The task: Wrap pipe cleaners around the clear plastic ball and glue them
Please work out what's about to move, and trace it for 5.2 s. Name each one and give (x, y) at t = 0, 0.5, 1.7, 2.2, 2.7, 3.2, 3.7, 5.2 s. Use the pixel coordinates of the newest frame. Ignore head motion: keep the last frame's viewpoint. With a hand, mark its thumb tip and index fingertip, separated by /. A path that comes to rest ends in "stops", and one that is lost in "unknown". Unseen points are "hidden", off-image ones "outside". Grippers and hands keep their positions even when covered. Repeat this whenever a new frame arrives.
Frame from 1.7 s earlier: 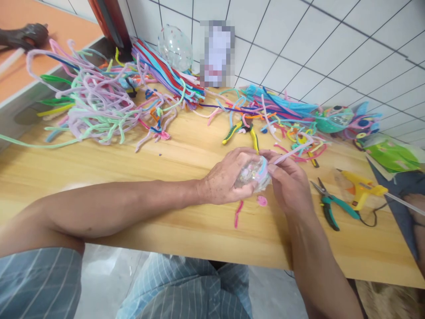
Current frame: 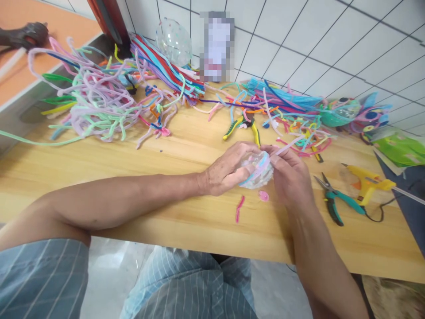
left hand: (255, 171)/(263, 156) (257, 177)/(262, 155) (255, 169)/(263, 155) (254, 169)/(263, 155) (255, 170)/(265, 156) (256, 174)/(263, 156) (258, 178)/(263, 156) (258, 184)/(266, 160)

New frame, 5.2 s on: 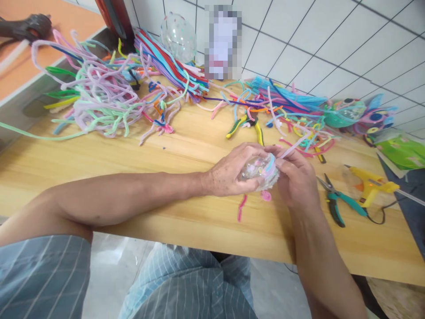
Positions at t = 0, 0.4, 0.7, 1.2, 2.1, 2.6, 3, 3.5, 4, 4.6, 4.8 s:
long pale pink pipe cleaner: (291, 149) (298, 147) (288, 150) (302, 149) (308, 150) (305, 152) (300, 151) (303, 150) (295, 151) stops
left hand: (262, 183)/(270, 159) (263, 191)/(274, 159) (261, 184)/(271, 159) (261, 185)/(271, 159) (258, 188)/(274, 162) (268, 183)/(268, 160) (267, 186)/(270, 164) (256, 191)/(277, 165) (256, 196)/(280, 164) (265, 201)/(280, 162) (264, 202)/(278, 158)
right hand: (271, 160)/(273, 153) (270, 163)/(276, 158) (269, 167)/(272, 159) (266, 173)/(270, 170) (268, 171)/(272, 168) (266, 171)/(271, 168) (270, 169)/(271, 165) (272, 166)/(274, 163) stops

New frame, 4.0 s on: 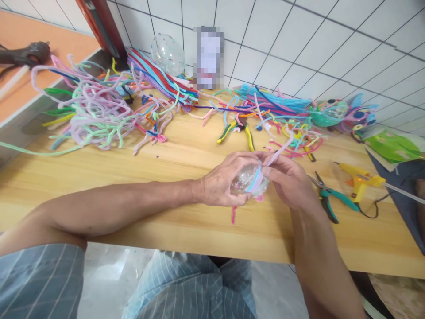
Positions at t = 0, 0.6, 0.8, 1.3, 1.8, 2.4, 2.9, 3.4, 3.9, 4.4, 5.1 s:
left hand: (248, 197)/(265, 165) (256, 202)/(266, 163) (255, 203)/(264, 160) (253, 201)/(264, 164) (255, 202)/(266, 166) (253, 197)/(261, 162) (252, 199)/(264, 167) (258, 194)/(266, 159) (252, 197)/(265, 164) (255, 199)/(268, 157) (256, 194)/(264, 162)

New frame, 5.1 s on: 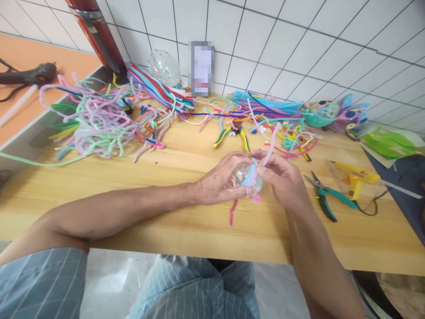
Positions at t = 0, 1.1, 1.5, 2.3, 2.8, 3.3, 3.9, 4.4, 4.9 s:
long pale pink pipe cleaner: (268, 156) (266, 157) (265, 158) (263, 159) (261, 161) stops

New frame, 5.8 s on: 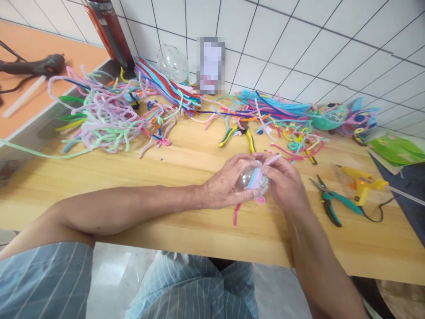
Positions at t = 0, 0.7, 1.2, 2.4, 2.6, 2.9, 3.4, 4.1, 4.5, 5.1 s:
long pale pink pipe cleaner: (265, 165) (265, 165) (265, 164) (262, 168) (262, 169) (261, 170) (260, 171) stops
left hand: (260, 196)/(264, 168) (259, 197)/(266, 168) (261, 187)/(266, 160) (258, 188)/(259, 166) (257, 187)/(259, 167) (257, 190)/(260, 169) stops
right hand: (259, 166)/(262, 166) (258, 166)/(262, 166) (257, 167)/(261, 166) (255, 170)/(261, 170) (257, 168)/(262, 169) (257, 168)/(261, 169) (260, 166)/(261, 172) (265, 171)/(259, 180) (264, 169)/(260, 176) (259, 169)/(263, 170)

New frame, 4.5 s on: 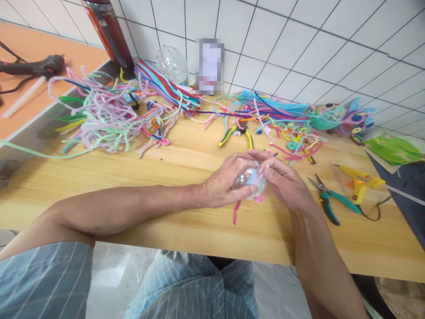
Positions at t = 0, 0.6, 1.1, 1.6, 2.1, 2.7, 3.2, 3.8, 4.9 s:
left hand: (256, 191)/(259, 170) (255, 191)/(259, 171) (256, 192)/(260, 170) (254, 190)/(261, 163) (255, 191)/(263, 164) (255, 191)/(265, 168) (254, 192)/(264, 163) (254, 190)/(260, 157) (255, 191)/(259, 161)
right hand: (262, 168)/(259, 175) (258, 168)/(261, 170) (255, 168)/(251, 161) (255, 169)/(254, 158) (254, 171)/(255, 157) (254, 174)/(255, 156) (252, 176)/(256, 155) (250, 177)/(255, 156) (254, 178)/(258, 156)

